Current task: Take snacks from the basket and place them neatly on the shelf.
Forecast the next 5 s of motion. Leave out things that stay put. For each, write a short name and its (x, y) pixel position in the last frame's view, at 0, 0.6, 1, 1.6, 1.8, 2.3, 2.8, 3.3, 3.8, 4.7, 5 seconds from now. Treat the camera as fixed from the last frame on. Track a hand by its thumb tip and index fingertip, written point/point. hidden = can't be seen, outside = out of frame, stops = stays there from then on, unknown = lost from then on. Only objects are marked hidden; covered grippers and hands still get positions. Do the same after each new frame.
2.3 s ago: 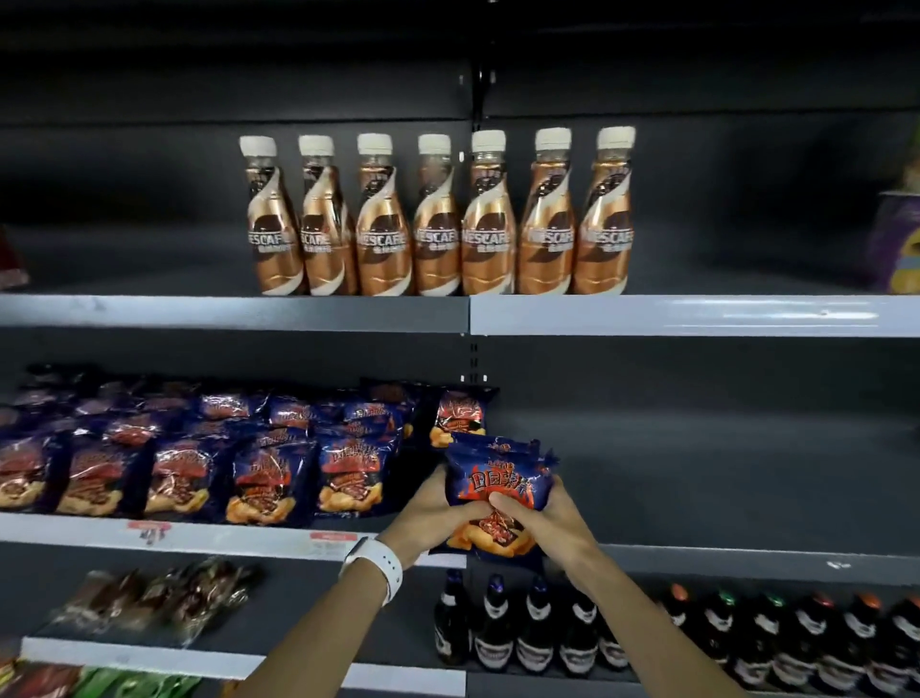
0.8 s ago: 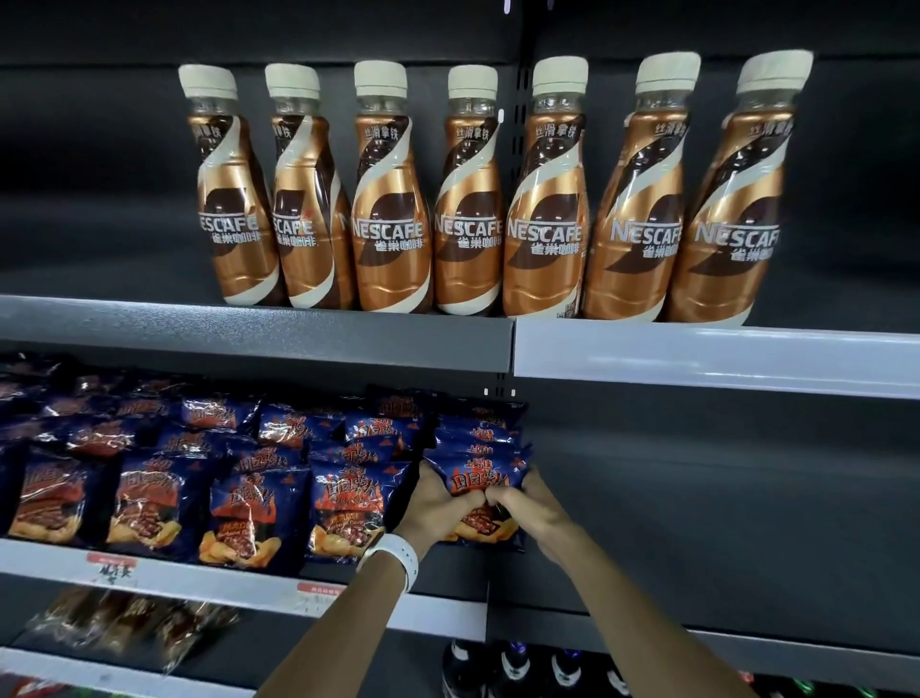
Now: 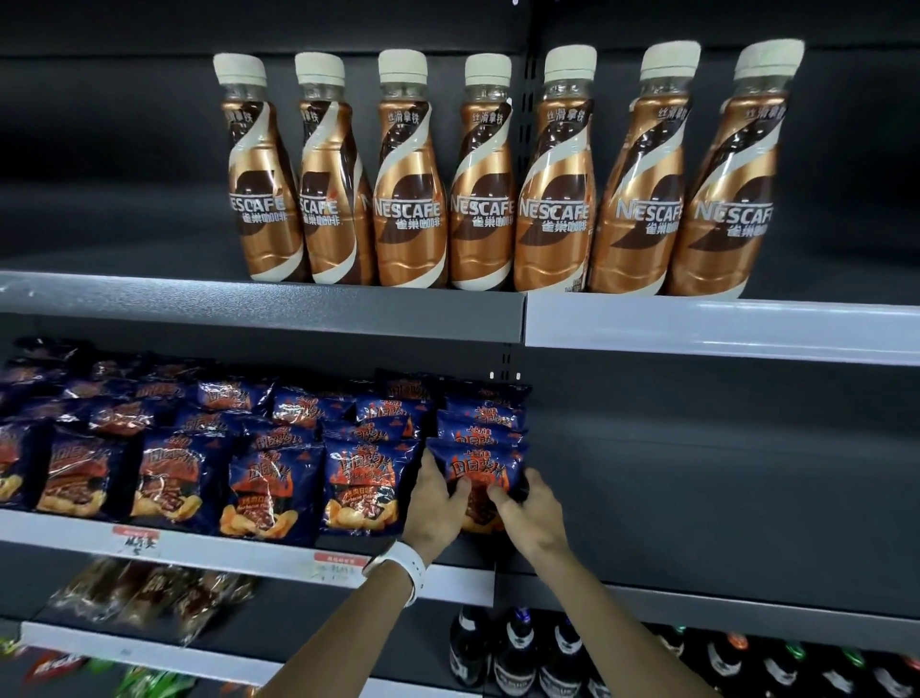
bunch of blue snack bags: (476, 482) (474, 484) (470, 493) (461, 507) (459, 516) (465, 538) hidden hidden hidden hidden hidden
left hand: (465, 476)/(450, 453) (466, 479)/(445, 453) (457, 486)/(426, 470) (455, 516)/(427, 479) (473, 561)/(474, 511) outside/(791, 656) unknown
right hand: (491, 484)/(504, 473) (487, 489)/(499, 482) (484, 498)/(502, 491) (490, 522)/(506, 504) (497, 563)/(502, 541) outside unknown

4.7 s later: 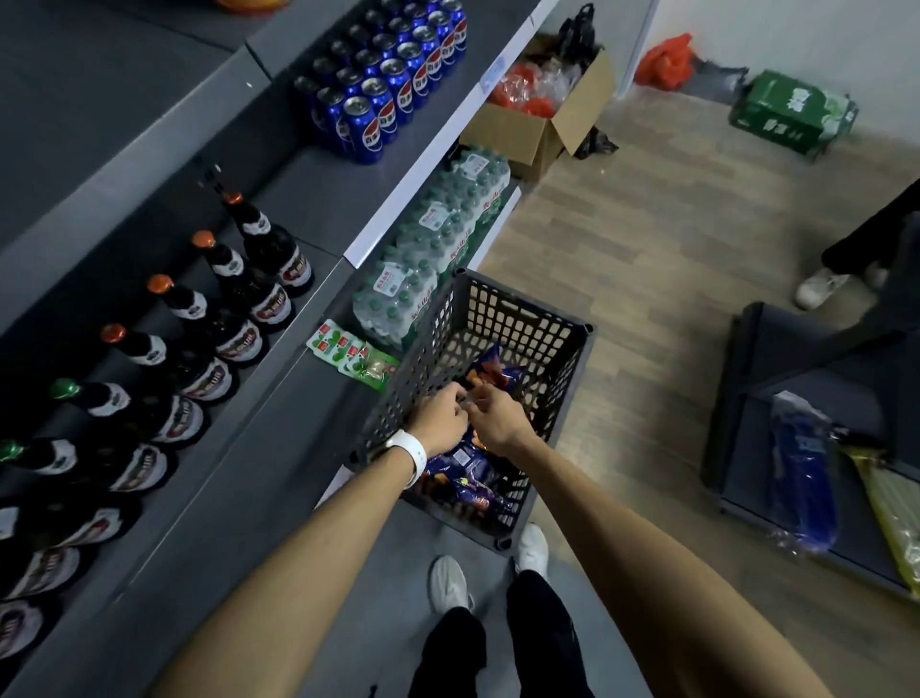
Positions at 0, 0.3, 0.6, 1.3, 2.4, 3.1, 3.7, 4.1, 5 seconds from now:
bunch of blue snack bags: hidden (467, 455) (467, 455) (465, 432) (459, 395) (453, 402) (453, 410) (457, 417) (465, 358)
left hand: (460, 409)/(465, 398) (454, 443)/(463, 438) (457, 477)/(460, 467) (437, 458)/(442, 434) (436, 416)/(437, 409) (440, 395)/(439, 404) (455, 390)/(447, 403) (459, 401)/(447, 407) (468, 372)/(444, 358)
right hand: (463, 402)/(466, 402) (463, 438)/(461, 436) (465, 495)/(468, 476) (469, 446)/(468, 432) (491, 390)/(494, 379) (471, 395)/(462, 390) (458, 418)/(455, 377) (456, 424)/(457, 393) (461, 349)/(481, 346)

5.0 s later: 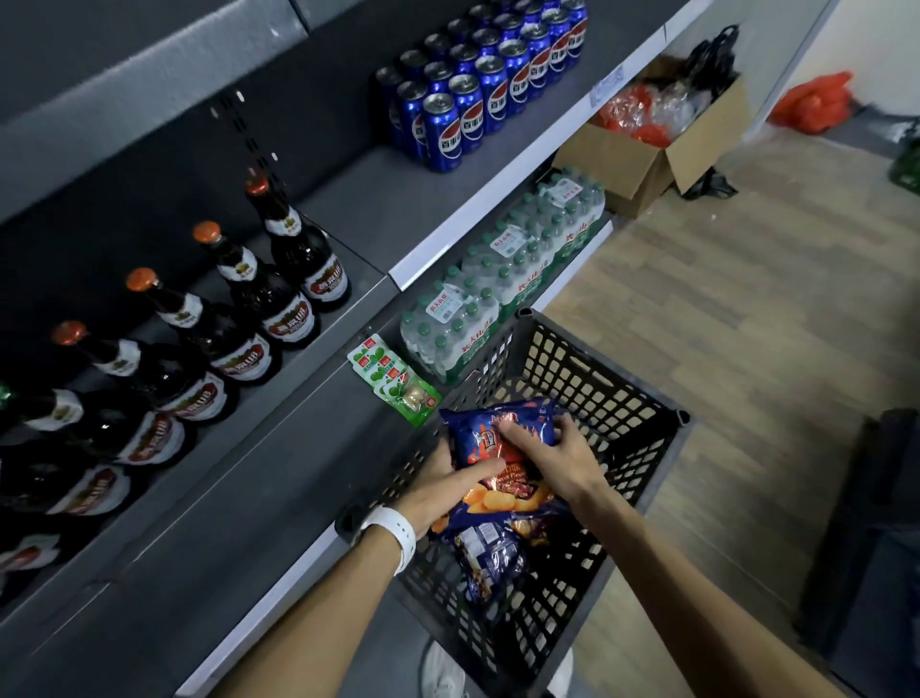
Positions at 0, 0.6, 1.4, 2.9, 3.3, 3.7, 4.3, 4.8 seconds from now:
bunch of blue snack bags: (500, 463) (499, 461) (110, 658) hidden outside outside outside outside
left hand: (507, 460)/(480, 427) (504, 462)/(461, 434) outside unknown
right hand: (502, 426)/(532, 420) (519, 482)/(522, 456) outside/(128, 622) unknown

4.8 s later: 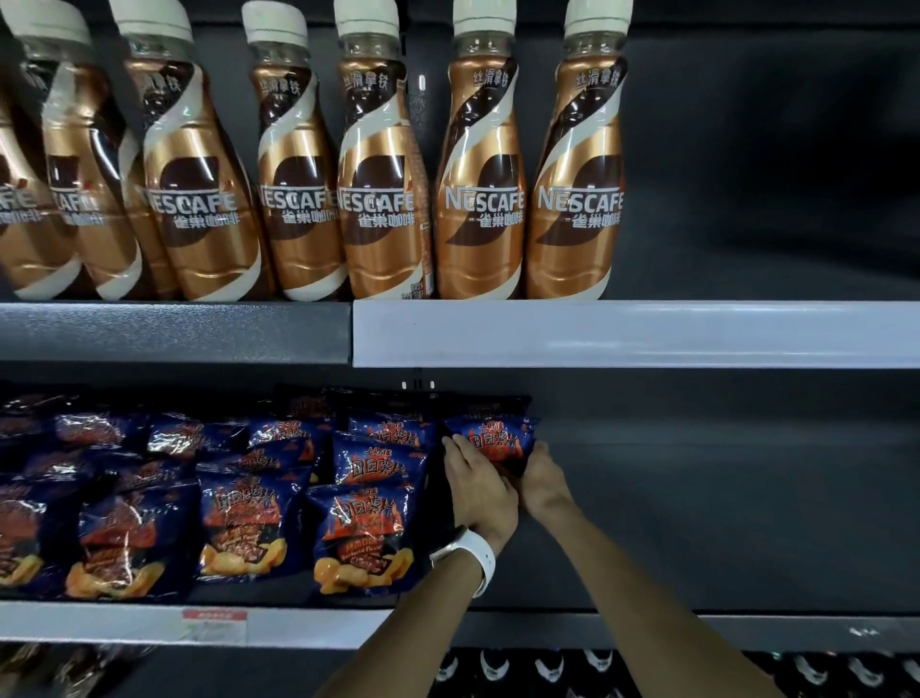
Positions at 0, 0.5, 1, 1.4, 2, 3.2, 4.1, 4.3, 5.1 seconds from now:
left hand: (492, 473)/(448, 435) (491, 487)/(471, 445) (574, 538)/(572, 501) outside outside outside outside outside outside
right hand: (519, 461)/(525, 461) (501, 474)/(521, 458) (591, 527)/(608, 514) outside outside outside outside outside outside

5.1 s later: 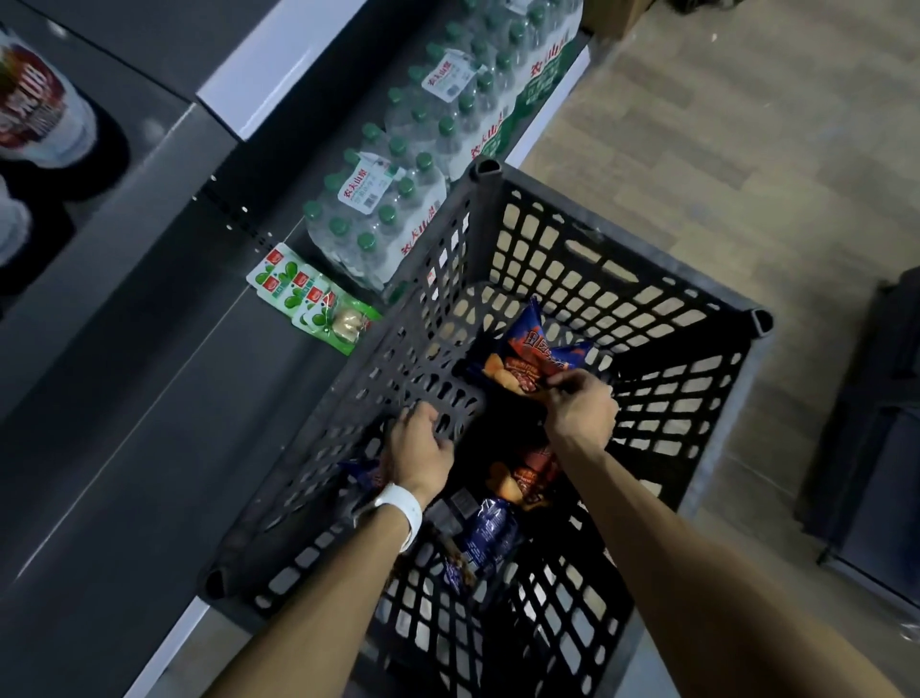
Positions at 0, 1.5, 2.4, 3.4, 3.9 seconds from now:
bunch of blue snack bags: (529, 358) (494, 463) (537, 398) hidden hidden
left hand: (439, 439)/(436, 422) (410, 442)/(442, 396) (398, 297)/(365, 257) unknown
right hand: (557, 387)/(551, 380) (571, 454)/(551, 438) (591, 507)/(580, 360) unknown

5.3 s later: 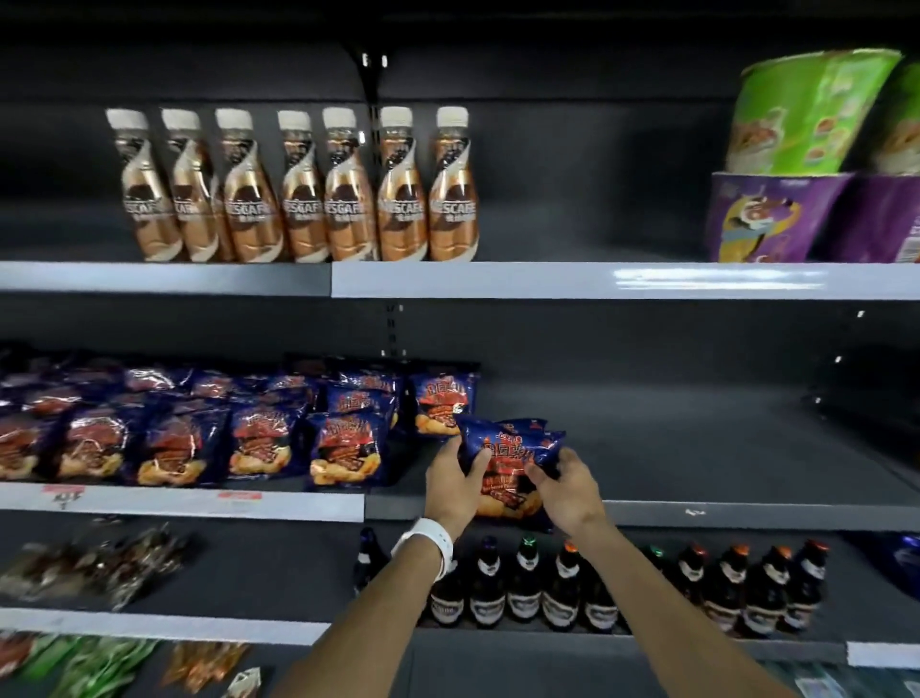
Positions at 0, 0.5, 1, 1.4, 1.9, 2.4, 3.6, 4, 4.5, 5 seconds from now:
bunch of blue snack bags: (509, 466) (458, 445) (437, 442) (430, 449) (436, 448) (433, 447) (431, 448) (423, 454) (423, 454) hidden
left hand: (486, 449)/(477, 447) (434, 421)/(416, 413) (437, 443)/(419, 410) (436, 458)/(405, 427) (428, 450)/(391, 420) (415, 453)/(389, 427) (410, 485)/(417, 472) (494, 500)/(507, 487) (831, 630)/(847, 601) outside
right hand: (529, 463)/(541, 456) (476, 432)/(485, 428) (451, 432)/(462, 420) (443, 455)/(456, 428) (440, 454)/(457, 436) (438, 457)/(458, 440) (429, 485)/(434, 466) (508, 489)/(520, 476) (856, 622)/(855, 626) outside

